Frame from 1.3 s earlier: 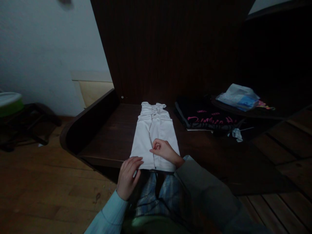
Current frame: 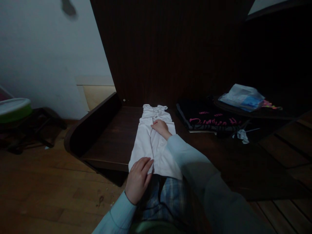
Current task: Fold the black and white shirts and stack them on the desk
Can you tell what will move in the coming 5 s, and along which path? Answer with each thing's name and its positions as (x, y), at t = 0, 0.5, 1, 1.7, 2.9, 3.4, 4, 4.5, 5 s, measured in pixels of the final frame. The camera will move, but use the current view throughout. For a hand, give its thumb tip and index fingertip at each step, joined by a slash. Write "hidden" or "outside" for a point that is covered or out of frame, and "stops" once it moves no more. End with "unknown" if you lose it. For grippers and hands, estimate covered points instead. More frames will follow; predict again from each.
left hand: (149, 172)/(155, 162) (150, 171)/(156, 161) (153, 171)/(160, 163) (126, 169)/(127, 172) (162, 169)/(161, 159) (162, 176)/(164, 165) (161, 168)/(164, 163) (161, 170)/(163, 167) (158, 168)/(162, 168)
right hand: (152, 127)/(153, 126) (153, 123)/(153, 122) (152, 125)/(151, 123) (153, 127)/(151, 126) (159, 126)/(161, 124) (160, 128)/(160, 124) (163, 125)/(161, 122) (156, 124)/(154, 123) (157, 122)/(156, 122)

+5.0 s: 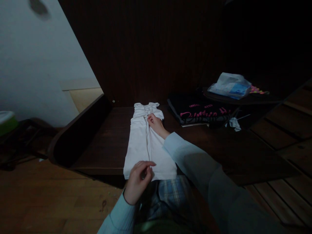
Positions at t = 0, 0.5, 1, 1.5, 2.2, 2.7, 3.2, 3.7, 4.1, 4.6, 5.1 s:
left hand: (151, 168)/(155, 167) (148, 152)/(150, 152) (151, 148)/(149, 151) (148, 150)/(148, 154) (147, 150)/(149, 148) (150, 148)/(149, 150) (148, 146)/(146, 150) (148, 148)/(148, 148) (149, 151)/(146, 148) (147, 151)/(149, 149) (151, 149)/(155, 144)
right hand: (149, 120)/(147, 120) (148, 123)/(147, 124) (148, 125)/(147, 124) (148, 125)/(147, 125) (148, 125)/(147, 125) (148, 125)/(147, 125) (148, 125)/(146, 125) (148, 125)/(147, 125) (148, 126)/(147, 126) (148, 127)/(147, 126) (171, 148)/(168, 148)

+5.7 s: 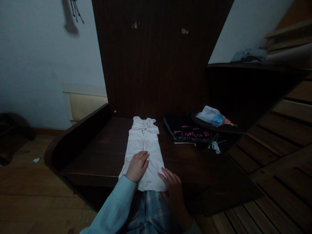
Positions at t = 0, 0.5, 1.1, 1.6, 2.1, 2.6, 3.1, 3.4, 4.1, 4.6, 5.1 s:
left hand: (148, 161)/(151, 156) (148, 161)/(151, 155) (148, 161)/(151, 155) (148, 161)/(150, 154) (145, 162)/(151, 156) (146, 162)/(151, 156) (146, 162)/(151, 156) (145, 162)/(151, 157) (150, 169)/(152, 158) (149, 177)/(152, 165) (149, 177)/(152, 165)
right hand: (161, 189)/(159, 175) (167, 186)/(165, 174) (164, 190)/(167, 181) (165, 190)/(160, 180) (168, 194)/(163, 187) (150, 194)/(148, 190) (147, 192)/(150, 203) (149, 191)/(153, 204) (156, 143)/(154, 140) (152, 136)/(148, 137) (148, 132)/(146, 133)

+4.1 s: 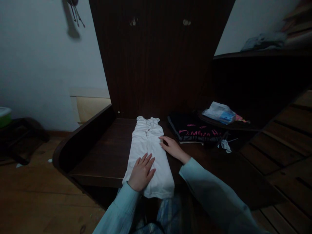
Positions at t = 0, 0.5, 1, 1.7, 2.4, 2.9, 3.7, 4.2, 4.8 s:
left hand: (154, 169)/(156, 158) (153, 178)/(156, 166) (153, 178)/(156, 166) (153, 178)/(157, 166) (157, 171)/(158, 171) (154, 170)/(157, 160) stops
right hand: (160, 143)/(157, 139) (156, 136)/(152, 136) (152, 132)/(150, 133) (150, 128)/(147, 127) (144, 149)/(144, 140) (151, 130)/(149, 130) (148, 133)/(146, 131) (148, 133)/(145, 132) (147, 132)/(147, 125)

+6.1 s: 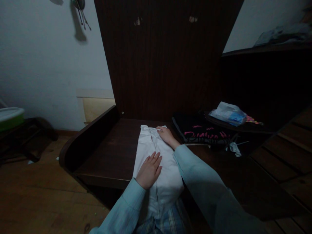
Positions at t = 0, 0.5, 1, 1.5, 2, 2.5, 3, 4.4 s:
right hand: (158, 131)/(154, 130) (152, 136)/(153, 134) (152, 131)/(156, 125) (153, 131)/(153, 129) (150, 133)/(147, 132) (148, 136)/(149, 130) (147, 138)/(145, 133) (148, 146)/(144, 141)

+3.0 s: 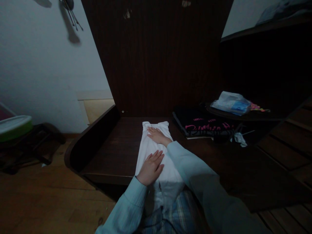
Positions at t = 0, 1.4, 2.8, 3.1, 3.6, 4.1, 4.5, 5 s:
left hand: (163, 166)/(165, 156) (138, 130)/(140, 131) (141, 132)/(142, 129) (141, 131)/(142, 129) (141, 130)/(141, 127) (143, 132)/(145, 128) (142, 133)/(145, 126) (142, 130)/(142, 123)
right hand: (148, 135)/(146, 130) (149, 143)/(145, 138) (153, 139)/(149, 137) stops

